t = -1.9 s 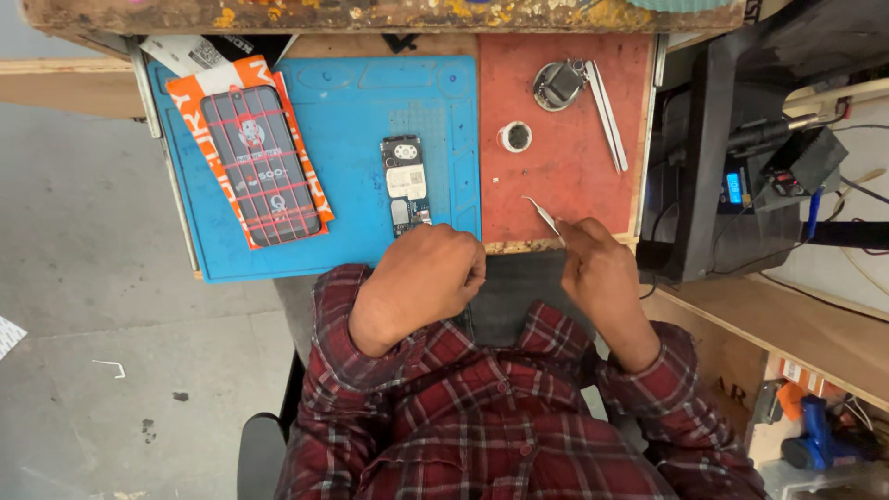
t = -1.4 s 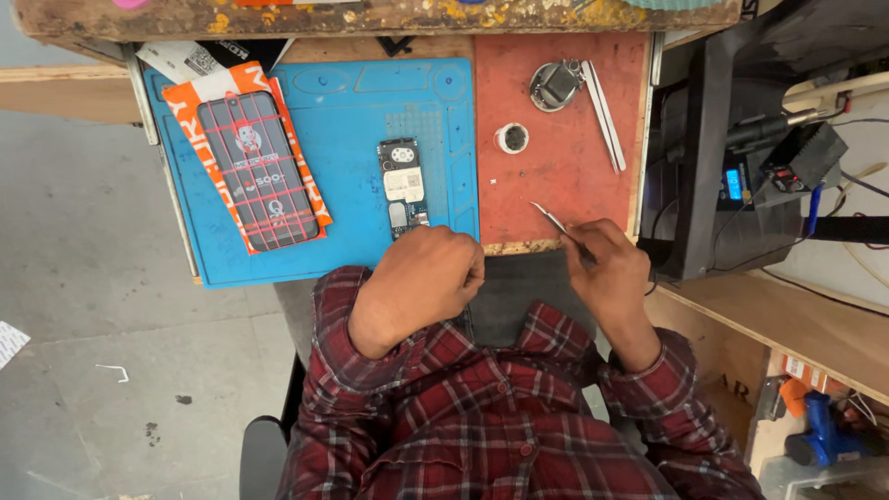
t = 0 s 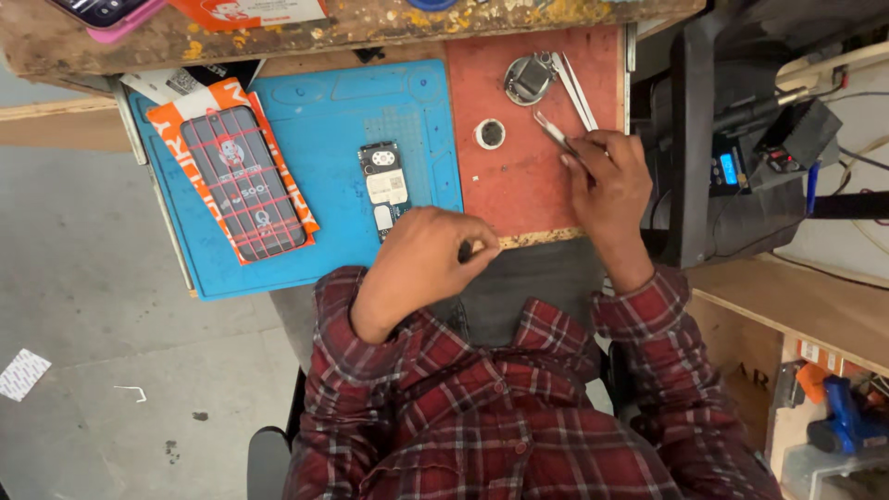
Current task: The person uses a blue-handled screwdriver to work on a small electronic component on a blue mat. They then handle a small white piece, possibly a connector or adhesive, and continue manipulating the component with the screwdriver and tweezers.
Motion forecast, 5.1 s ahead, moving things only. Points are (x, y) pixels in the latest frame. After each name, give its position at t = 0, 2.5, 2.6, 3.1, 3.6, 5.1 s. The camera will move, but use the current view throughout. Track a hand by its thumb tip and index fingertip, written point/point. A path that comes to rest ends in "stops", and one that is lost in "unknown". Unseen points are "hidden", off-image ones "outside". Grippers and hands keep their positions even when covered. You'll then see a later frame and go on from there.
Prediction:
blue-handled soldering iron: hidden hidden (771, 245) (567, 230) (558, 232) (549, 228)
left hand: (493, 252)/(490, 247) (488, 197)/(481, 198) (487, 198)/(480, 199) (487, 199)/(479, 201) (489, 201)/(479, 205) (479, 200)/(472, 206)

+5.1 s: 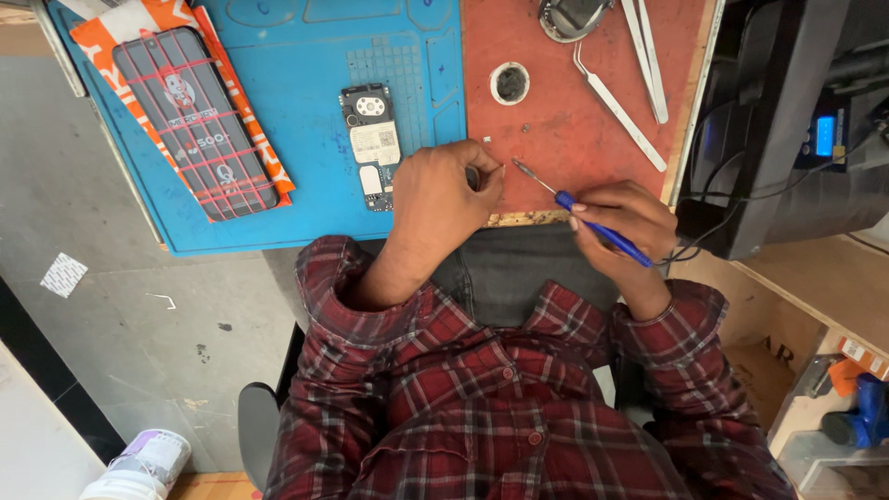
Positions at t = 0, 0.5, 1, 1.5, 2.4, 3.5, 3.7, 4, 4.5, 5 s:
blue-handled soldering iron: (582, 212) (597, 208) (598, 189) (596, 190) (596, 205) (605, 201) (603, 197) (595, 193) (603, 199) (591, 209)
right hand: (571, 212)/(577, 207) (584, 206)/(591, 197) (588, 187)/(597, 177) (585, 190)/(595, 178) (582, 204)/(590, 197) (590, 199)/(599, 191) (591, 196)/(601, 186) (584, 194)/(594, 182) (588, 198)/(599, 188) (577, 208)/(586, 199)

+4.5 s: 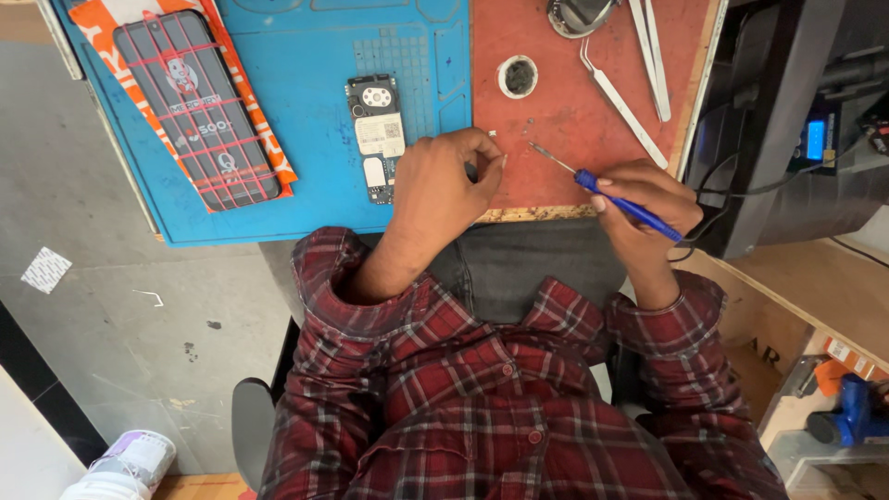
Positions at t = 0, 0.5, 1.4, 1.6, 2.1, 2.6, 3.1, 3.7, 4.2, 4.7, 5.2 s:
blue-handled soldering iron: (606, 192) (594, 201) (602, 197) (601, 185) (612, 193) (594, 198) (589, 215) (581, 208) (585, 208) (592, 209) (580, 210)
right hand: (591, 191)/(602, 181) (580, 201)/(589, 192) (588, 195)/(598, 184) (586, 186)/(598, 176) (600, 190)/(610, 180) (584, 194)/(590, 188) (576, 217)/(588, 207) (573, 202)/(580, 195) (578, 201)/(585, 193) (583, 202)/(589, 193) (572, 202)/(579, 197)

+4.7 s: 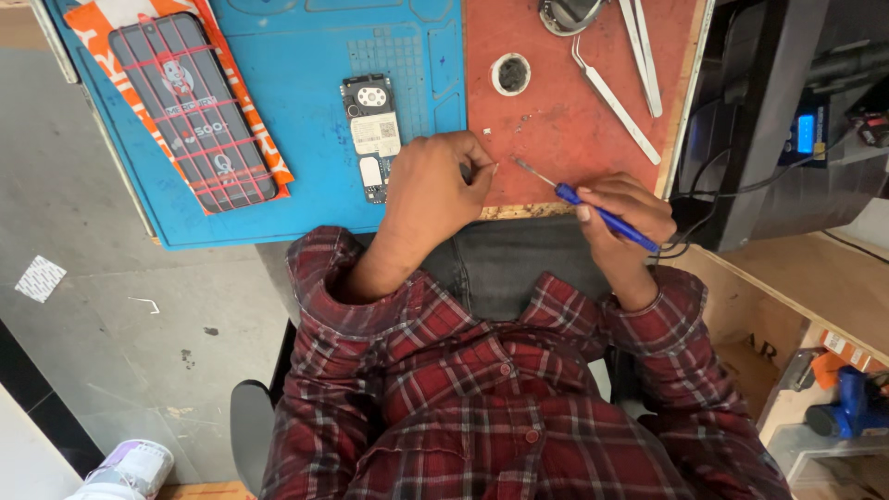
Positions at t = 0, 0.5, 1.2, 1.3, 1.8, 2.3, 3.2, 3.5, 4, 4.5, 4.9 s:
curved silver tweezers: (614, 104) (614, 104) (614, 104) (614, 104) (614, 104) (614, 104) (614, 104) (614, 104) (604, 101) (597, 151) (606, 156)
blue-handled soldering iron: (585, 204) (573, 205) (590, 198) (598, 195) (605, 212) (588, 220) (616, 193) (664, 160) (644, 100) (632, 142) (649, 146)
left hand: (487, 168)/(483, 171) (487, 168)/(481, 172) (488, 166)/(480, 165) (492, 167)/(484, 165) (494, 166)/(487, 164) (485, 166)/(475, 161) (483, 149)/(474, 144) (481, 153)/(476, 147) (480, 164)/(475, 161) (490, 163)/(484, 160) (502, 164)/(492, 162)
right hand: (576, 197)/(581, 188) (565, 197)/(572, 192) (579, 193)/(587, 183) (587, 193)/(595, 182) (586, 239)/(597, 210) (564, 229)/(571, 202) (604, 200)/(612, 188) (633, 186)/(649, 149) (604, 118)/(614, 118) (597, 152)/(607, 158) (609, 161)/(621, 167)

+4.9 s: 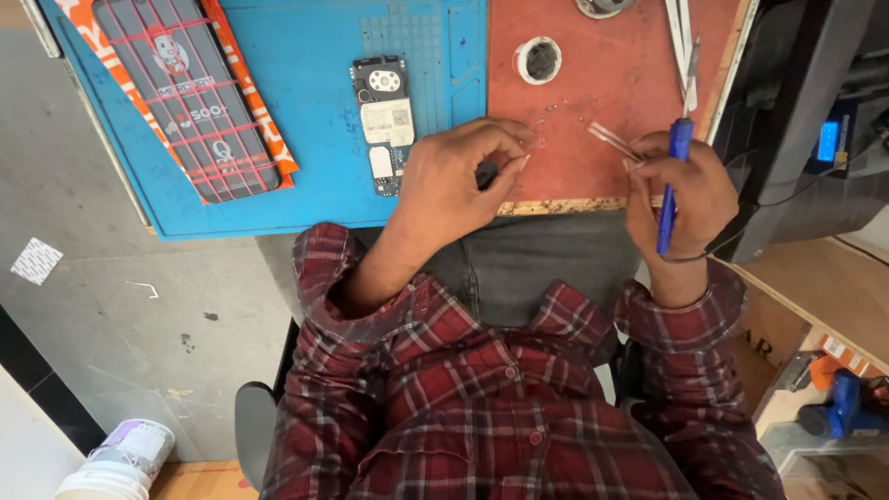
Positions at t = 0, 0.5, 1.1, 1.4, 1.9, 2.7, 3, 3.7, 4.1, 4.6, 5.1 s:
curved silver tweezers: (632, 154) (614, 164) (615, 171) (605, 164) (620, 162) (598, 171) (587, 162) (578, 164) (581, 162) (573, 161) (571, 160)
blue-handled soldering iron: (679, 144) (634, 175) (635, 186) (626, 182) (644, 176) (627, 169) (616, 160) (605, 160) (609, 160) (603, 155) (603, 153)
left hand: (521, 158)/(510, 156) (500, 154)/(491, 150) (507, 166)/(495, 166) (508, 167)/(495, 166) (506, 166)/(496, 164) (506, 168)/(495, 165) (507, 169)/(498, 165) (507, 169)/(494, 166) stops
right hand: (634, 159)/(648, 166) (627, 171)/(615, 197) (624, 180)/(611, 210) (608, 173)/(605, 200) (621, 170)/(619, 192) (598, 170)/(598, 165) (589, 165)/(584, 158) (584, 169)/(576, 161) (585, 169)/(576, 158) (579, 165)/(570, 154) (584, 165)/(571, 153)

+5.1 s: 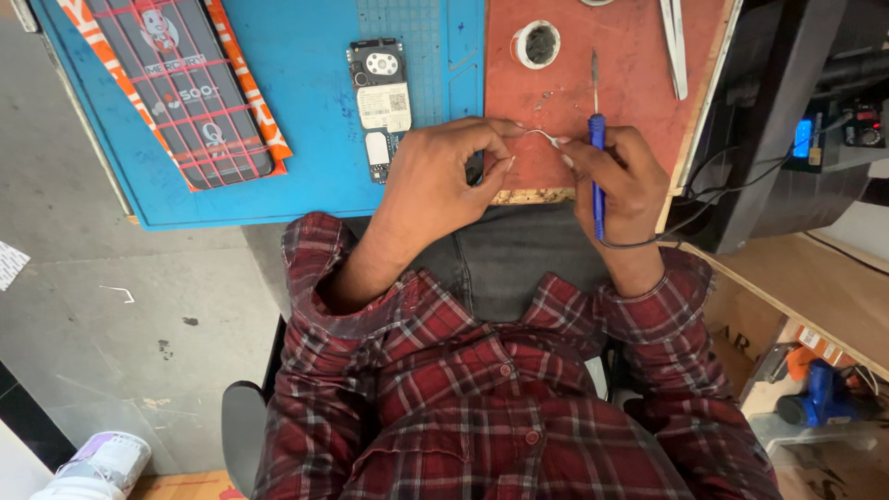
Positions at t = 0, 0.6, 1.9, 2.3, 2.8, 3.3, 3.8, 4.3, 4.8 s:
curved silver tweezers: (567, 147) (593, 137) (634, 123) stops
blue-handled soldering iron: (597, 140) (625, 134) (626, 127) (572, 141) (582, 160) (633, 162) (615, 186) (612, 184) (605, 185)
tiny silver connector: hidden hidden (522, 126) (521, 130) (522, 143) stops
left hand: (508, 158)/(493, 158) (506, 162)/(490, 167) (500, 154)/(495, 150) (510, 161)/(501, 159) (513, 168)/(505, 166) (513, 182)/(508, 180) (506, 171)/(496, 173) stops
right hand: (579, 153)/(567, 139) (603, 144)/(593, 130) (585, 176)/(591, 141) (529, 169)/(550, 161) (541, 175)/(552, 175) (610, 199)/(600, 174) (612, 217)/(614, 176) (589, 202)/(612, 183) (581, 190)/(603, 178)

